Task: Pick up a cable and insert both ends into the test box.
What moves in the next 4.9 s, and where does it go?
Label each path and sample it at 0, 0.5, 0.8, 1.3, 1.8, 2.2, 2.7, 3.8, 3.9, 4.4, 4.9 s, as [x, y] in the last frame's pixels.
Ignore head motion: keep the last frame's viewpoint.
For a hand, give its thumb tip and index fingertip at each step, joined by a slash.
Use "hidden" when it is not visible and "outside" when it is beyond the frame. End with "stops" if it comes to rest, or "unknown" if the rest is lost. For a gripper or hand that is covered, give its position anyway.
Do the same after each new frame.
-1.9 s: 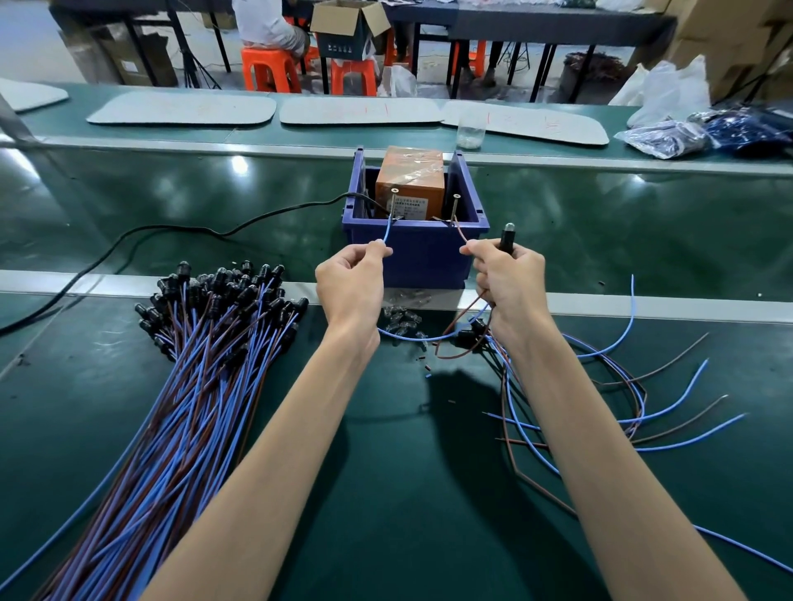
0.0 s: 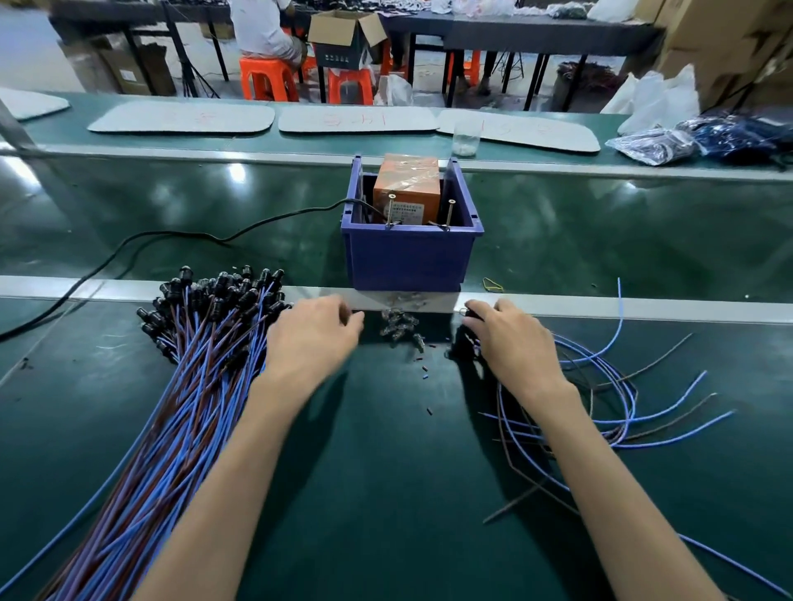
blue and brown cable with black lamp socket: [501, 403] [586, 312] [617, 339] [634, 394] stops
blue and brown cable with black lamp socket: hidden hidden hidden hidden [304, 299] [419, 291] [364, 365] [445, 416] [445, 424] [445, 444] [439, 437]
right hand: [466, 316]/[476, 310] [473, 319]/[413, 272] [486, 327]/[427, 311] [488, 351]/[474, 334] [469, 335]/[471, 332] [424, 266]/[386, 284] [533, 251]/[510, 263] [492, 264]/[488, 281] [466, 273]/[461, 283] [431, 294]/[428, 286] [435, 308]/[435, 306]

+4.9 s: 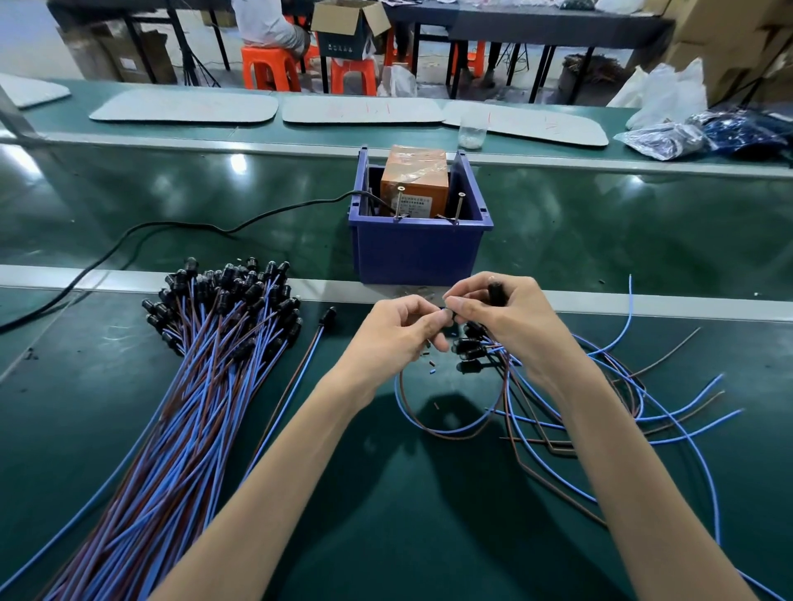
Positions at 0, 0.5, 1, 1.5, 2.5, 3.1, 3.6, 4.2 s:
blue and brown cable with black lamp socket: [446, 432] [448, 431] [442, 399] [446, 425] [415, 407] [452, 402] [437, 383] [438, 336]
left hand: [446, 311]/[451, 324] [438, 311]/[459, 333] [402, 290]/[416, 315] [403, 290]/[429, 306] [432, 273]/[454, 282] [443, 300]/[454, 314] [372, 276]/[382, 279] [368, 242]/[375, 245]
right hand: [443, 303]/[444, 301] [444, 308]/[447, 314] [496, 280]/[495, 289] [454, 313]/[453, 290] [426, 288]/[424, 295] [439, 278]/[439, 301] [494, 264]/[473, 278] [495, 249]/[479, 251]

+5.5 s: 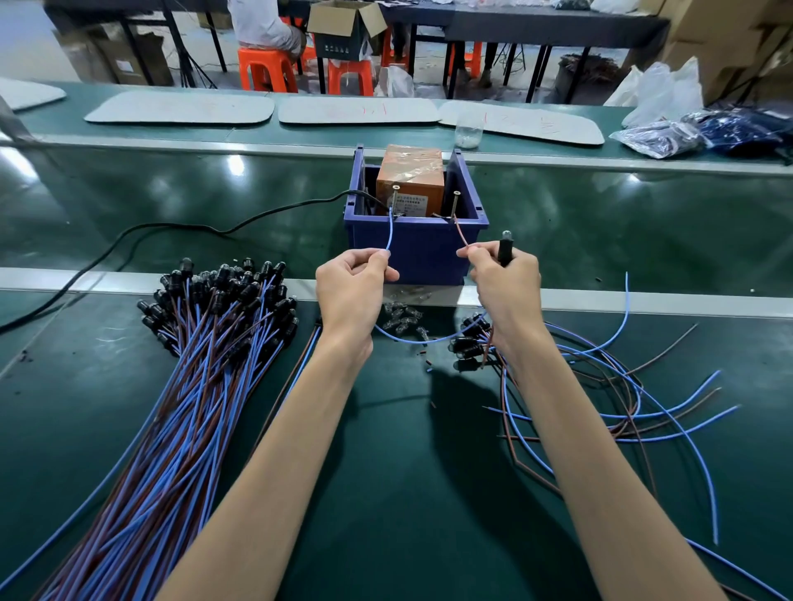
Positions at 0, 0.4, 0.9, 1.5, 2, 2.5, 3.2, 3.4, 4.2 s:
blue and brown cable with black lamp socket: [429, 342] [427, 345] [426, 344] [430, 332] [428, 338] [428, 343] [432, 327] [430, 326] [435, 312]
left hand: [383, 252]/[388, 256] [382, 251]/[389, 257] [376, 251]/[383, 255] [362, 245]/[368, 248] [376, 250]/[384, 254] [381, 254]/[390, 258] [360, 245]/[375, 245] [367, 248]/[386, 249] [360, 238]/[374, 233]
right hand: [471, 250]/[456, 256] [465, 251]/[450, 255] [460, 250]/[444, 254] [493, 251]/[475, 249] [473, 249]/[457, 252] [469, 251]/[453, 255] [483, 245]/[467, 248] [466, 247]/[453, 252] [479, 236]/[467, 243]

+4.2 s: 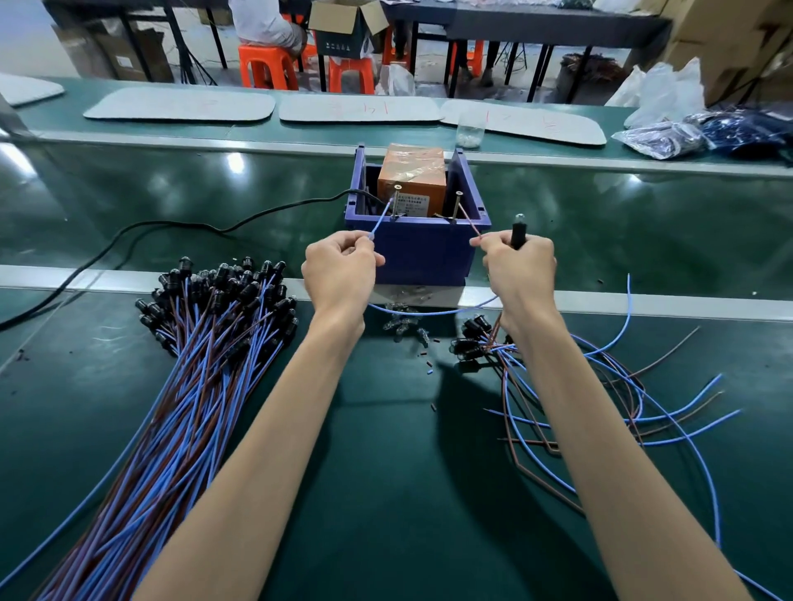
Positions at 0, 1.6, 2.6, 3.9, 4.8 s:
blue and brown cable with black lamp socket: [436, 313] [431, 327] [622, 306] [602, 349] [598, 349]
blue and brown cable with black lamp socket: [274, 408] [274, 408] [274, 408] [334, 312] [430, 314]
left hand: [361, 238]/[375, 233] [372, 247]/[383, 244] [498, 435]/[499, 437] [333, 313]/[324, 303] [478, 322]/[452, 369]
right hand: [481, 237]/[469, 244] [474, 242]/[466, 259] [494, 308]/[484, 287] [491, 333]/[495, 329] [465, 272]/[463, 287]

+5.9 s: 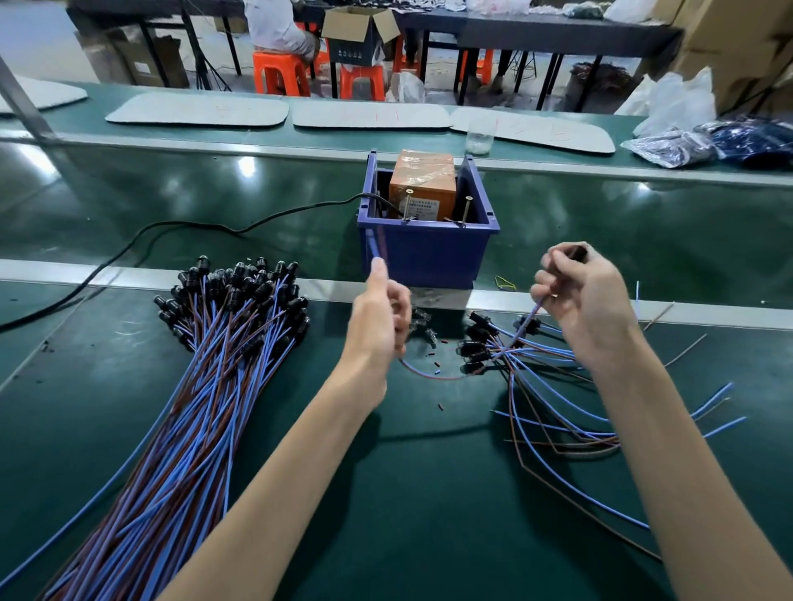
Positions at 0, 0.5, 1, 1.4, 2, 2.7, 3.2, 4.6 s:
blue and brown cable with black lamp socket: [444, 377] [436, 388] [439, 387] [437, 377] [431, 376] [431, 397] [432, 404] [436, 403]
left hand: [380, 257]/[399, 305] [452, 274]/[454, 322] [450, 284]/[451, 306] [453, 299]/[451, 316] [445, 294]/[445, 310] [440, 285]/[445, 310] [434, 289]/[440, 315] [401, 268]/[417, 283]
right hand: [548, 256]/[556, 257] [480, 255]/[471, 271] [462, 285]/[465, 284] [460, 299]/[460, 299] [453, 293]/[455, 289] [452, 286]/[450, 294] [449, 283]/[438, 288] [480, 263]/[469, 273]

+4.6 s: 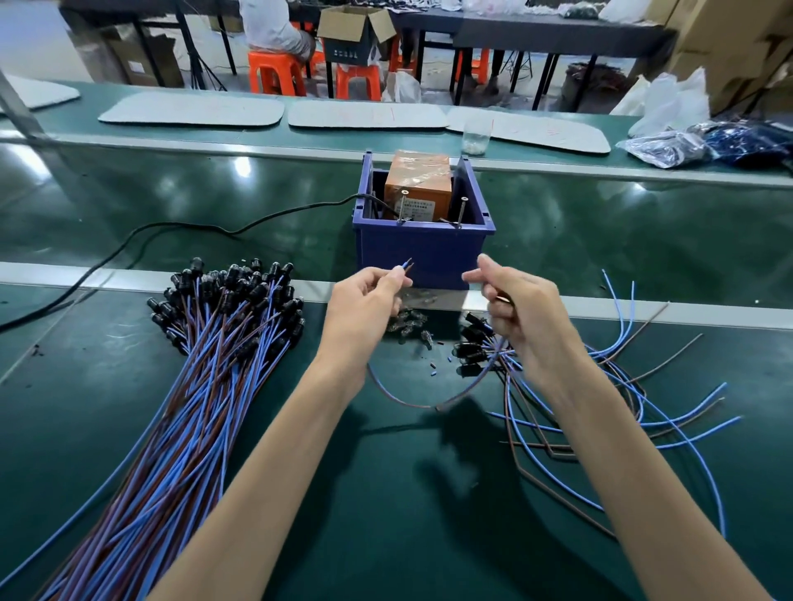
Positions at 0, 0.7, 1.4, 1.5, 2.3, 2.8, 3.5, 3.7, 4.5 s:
blue and brown cable with black lamp socket: [431, 406] [426, 418] [417, 414] [417, 400] [435, 347] [437, 338] [436, 337] [437, 338] [437, 349]
left hand: [396, 270]/[412, 285] [414, 248]/[422, 252] [378, 252]/[398, 279] [368, 252]/[385, 279] [363, 235]/[374, 250] [368, 248]/[386, 250] [373, 245]/[392, 251] [378, 247]/[395, 253] [388, 253]/[406, 261]
right hand: [475, 264]/[464, 274] [416, 292]/[403, 301] [456, 278]/[451, 293] [477, 269]/[469, 291] [517, 256]/[502, 248] [495, 248]/[481, 252] [481, 260]/[465, 260] stops

